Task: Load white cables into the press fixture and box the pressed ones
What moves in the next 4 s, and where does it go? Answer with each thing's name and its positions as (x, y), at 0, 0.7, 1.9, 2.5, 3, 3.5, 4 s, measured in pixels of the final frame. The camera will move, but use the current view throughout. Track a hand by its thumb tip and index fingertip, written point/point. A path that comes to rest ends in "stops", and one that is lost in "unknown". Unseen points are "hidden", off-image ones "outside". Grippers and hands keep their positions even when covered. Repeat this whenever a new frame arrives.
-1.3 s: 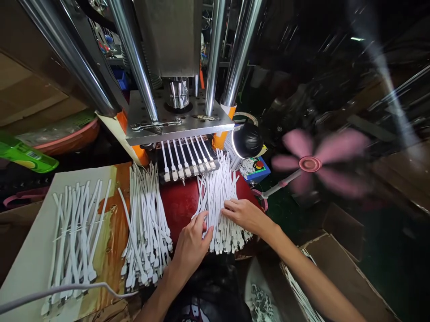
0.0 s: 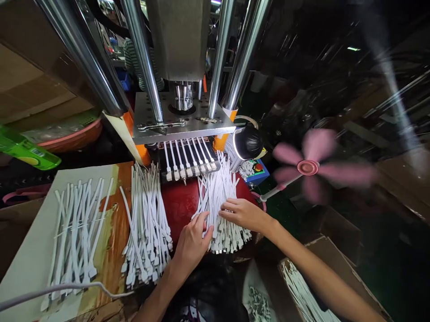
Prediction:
bunch of white cables joined by a plastic runner: (189, 157) (189, 157) (184, 158) (173, 179) (197, 247) (194, 278) (51, 238)
left hand: (209, 224)/(210, 215) (208, 224)/(211, 216) (176, 247)/(178, 233) unknown
right hand: (223, 214)/(222, 216) (226, 204)/(223, 207) (189, 143)/(186, 144) (207, 185)/(203, 186) (239, 199)/(235, 199) (248, 295)/(215, 278) (65, 214)/(78, 215)

